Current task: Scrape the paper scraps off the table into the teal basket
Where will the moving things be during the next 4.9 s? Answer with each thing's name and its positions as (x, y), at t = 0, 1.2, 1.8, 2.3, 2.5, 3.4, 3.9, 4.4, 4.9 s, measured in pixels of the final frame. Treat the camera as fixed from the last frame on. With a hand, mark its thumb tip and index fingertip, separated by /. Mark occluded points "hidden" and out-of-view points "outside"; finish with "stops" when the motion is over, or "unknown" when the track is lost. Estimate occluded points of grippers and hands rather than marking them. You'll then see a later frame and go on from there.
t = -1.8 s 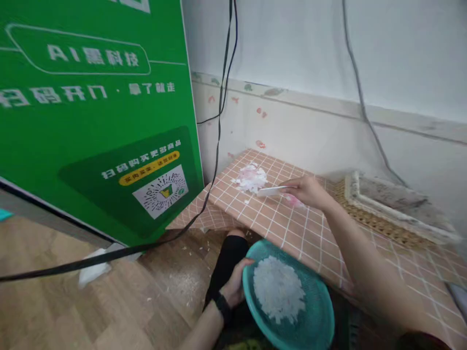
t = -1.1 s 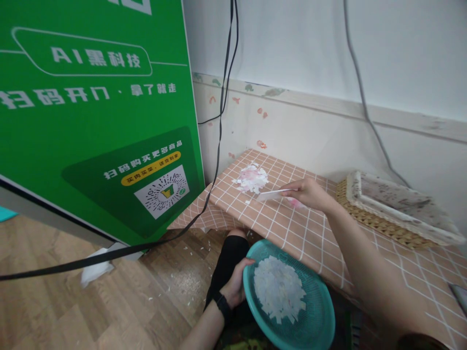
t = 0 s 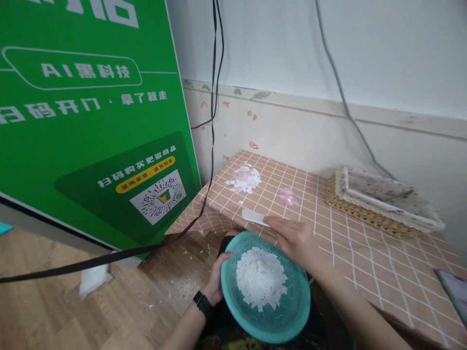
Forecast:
teal plastic basket: (266, 287) (265, 285) (265, 283) (268, 280) (269, 281) (271, 283) (272, 283) (281, 287) (281, 287)
white scraper card: (256, 218) (273, 206) (260, 189) (265, 186) (266, 188) (263, 189) (265, 194) (258, 206) (260, 195)
left hand: (232, 254)/(238, 259) (231, 256)/(237, 260) (231, 255)/(238, 260) (232, 254)/(241, 256) (233, 254)/(242, 255) (234, 256)/(243, 260) (234, 256)/(244, 262) (245, 263)/(258, 266) (245, 261)/(257, 266)
right hand: (275, 229)/(263, 220) (284, 222)/(276, 211) (268, 185)/(263, 185) (271, 182)/(268, 183) (272, 183)/(268, 184) (269, 185)/(267, 186) (271, 189)/(267, 191) (268, 212)/(265, 213) (268, 198)/(264, 198)

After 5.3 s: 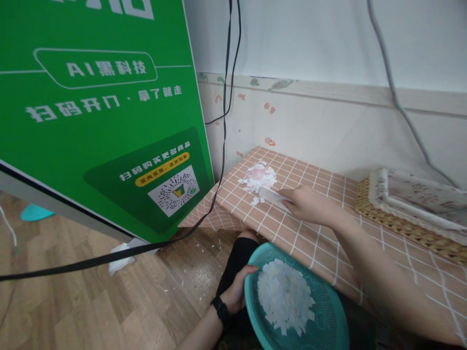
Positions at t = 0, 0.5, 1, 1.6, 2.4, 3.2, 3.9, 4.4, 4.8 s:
teal plastic basket: (295, 301) (295, 302) (295, 303) (293, 300) (262, 288) (262, 285) (262, 285) (272, 285) (273, 282)
white scraper card: (275, 199) (248, 211) (255, 205) (278, 195) (284, 202) (278, 199) (272, 192) (269, 182) (269, 182)
left hand: (254, 268)/(267, 273) (255, 266)/(268, 271) (256, 266)/(268, 270) (253, 265)/(264, 273) (229, 246)/(236, 250) (227, 241)/(235, 245) (228, 241)/(235, 246) (237, 250)/(246, 258) (239, 251)/(249, 257)
right hand: (286, 200)/(282, 203) (261, 227)/(248, 211) (260, 221)/(255, 209) (289, 200)/(282, 195) (299, 206)/(290, 206) (293, 205)/(285, 203) (285, 194)/(276, 187) (283, 184)/(274, 180) (285, 182)/(276, 181)

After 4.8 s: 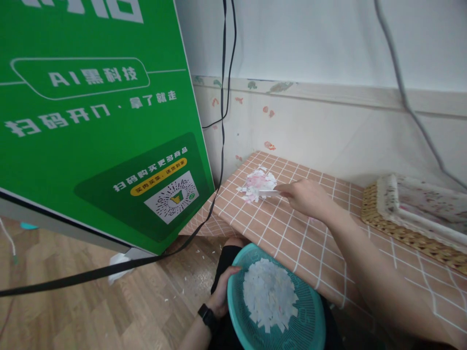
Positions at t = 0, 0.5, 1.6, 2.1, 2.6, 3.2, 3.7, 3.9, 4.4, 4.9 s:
teal plastic basket: (276, 301) (286, 304) (287, 306) (288, 307) (287, 306) (287, 306) (287, 306) (282, 304) (270, 303) (263, 305)
white scraper card: (269, 193) (274, 195) (275, 197) (278, 202) (294, 200) (292, 203) (293, 204) (298, 205) (305, 204) (292, 232)
left hand: (239, 266)/(250, 272) (247, 272)/(259, 277) (248, 273)/(259, 278) (247, 273)/(258, 277) (248, 273)/(259, 277) (247, 273)/(257, 278) (247, 273)/(257, 280) (242, 268)/(252, 274) (232, 258)/(240, 263) (227, 255)/(234, 260)
right hand: (287, 193)/(277, 192) (290, 194)/(282, 194) (289, 196)/(281, 197) (294, 198)/(284, 200) (305, 195)/(298, 197) (305, 198)/(296, 200) (306, 201)/(300, 204) (309, 203)/(300, 206) (318, 203)/(307, 196) (314, 246)/(299, 229)

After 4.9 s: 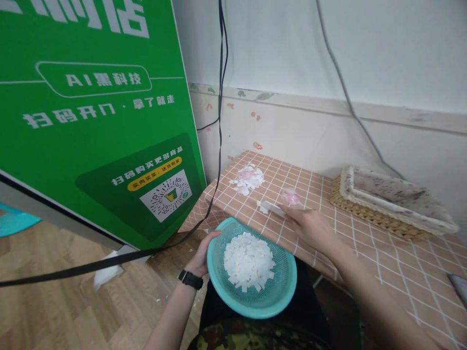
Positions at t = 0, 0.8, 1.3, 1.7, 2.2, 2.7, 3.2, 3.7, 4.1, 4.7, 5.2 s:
teal plastic basket: (252, 268) (251, 268) (250, 267) (254, 269) (259, 273) (259, 273) (259, 274) (259, 274) (267, 277) (272, 271) (273, 270)
white scraper card: (274, 209) (269, 207) (262, 200) (246, 208) (255, 192) (253, 189) (255, 194) (260, 187) (255, 190) (258, 189) (248, 188)
left hand: (222, 233)/(227, 237) (220, 231)/(228, 235) (219, 231)/(226, 235) (223, 233)/(229, 238) (228, 235)/(236, 234) (228, 236)/(236, 235) (229, 236)/(236, 235) (229, 236)/(236, 238) (234, 242)/(243, 249) (241, 252)/(248, 250) (243, 252)/(251, 249)
right hand: (291, 217)/(279, 206) (285, 218)/(271, 204) (278, 209)/(267, 194) (262, 222)/(250, 207) (268, 198)/(261, 187) (267, 191)/(257, 183) (266, 191)/(259, 185) (269, 186)/(263, 178) (265, 187)/(257, 182) (269, 184)/(258, 184) (259, 185)/(249, 180)

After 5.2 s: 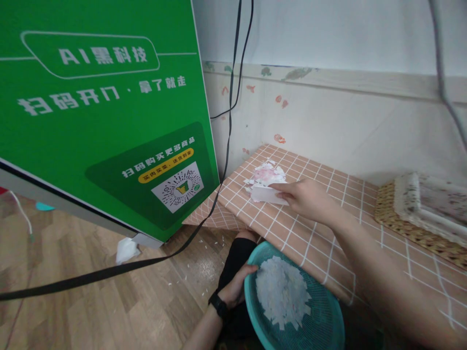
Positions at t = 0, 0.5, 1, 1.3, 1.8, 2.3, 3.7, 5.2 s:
teal plastic basket: (293, 297) (293, 298) (294, 297) (293, 298) (293, 297) (293, 297) (294, 297) (270, 305)
white scraper card: (269, 195) (271, 197) (274, 193) (273, 194) (269, 197) (275, 193) (267, 197) (276, 208)
left hand: (257, 267)/(266, 264) (256, 267)/(265, 268) (256, 267)/(265, 261) (256, 268)/(264, 261) (257, 267)/(266, 262) (256, 267)/(266, 263) (257, 267)/(267, 266) (232, 266)/(239, 274)
right hand: (284, 194)/(270, 185) (285, 194)/(272, 187) (287, 191)/(274, 185) (288, 192)/(274, 185) (283, 195)/(269, 187) (290, 190)/(277, 184) (285, 196)/(268, 188) (298, 217)/(281, 206)

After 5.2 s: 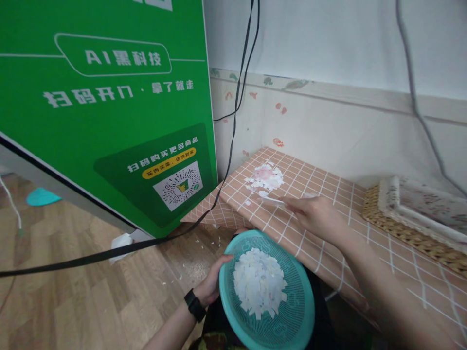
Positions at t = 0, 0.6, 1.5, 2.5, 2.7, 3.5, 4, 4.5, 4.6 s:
teal plastic basket: (267, 291) (280, 297) stops
white scraper card: (274, 201) (262, 212) (261, 210) (306, 216) (309, 215) (294, 220) stops
left hand: (232, 256)/(239, 264) (244, 261)/(255, 268) (242, 260)/(252, 264) stops
right hand: (294, 209)/(279, 200) (272, 234)/(261, 216) (267, 231)/(260, 213) (319, 215)/(309, 202) (321, 214)/(311, 199) (306, 218)/(295, 202) (305, 214)/(294, 200) (305, 216)/(295, 203) (305, 216)/(296, 204)

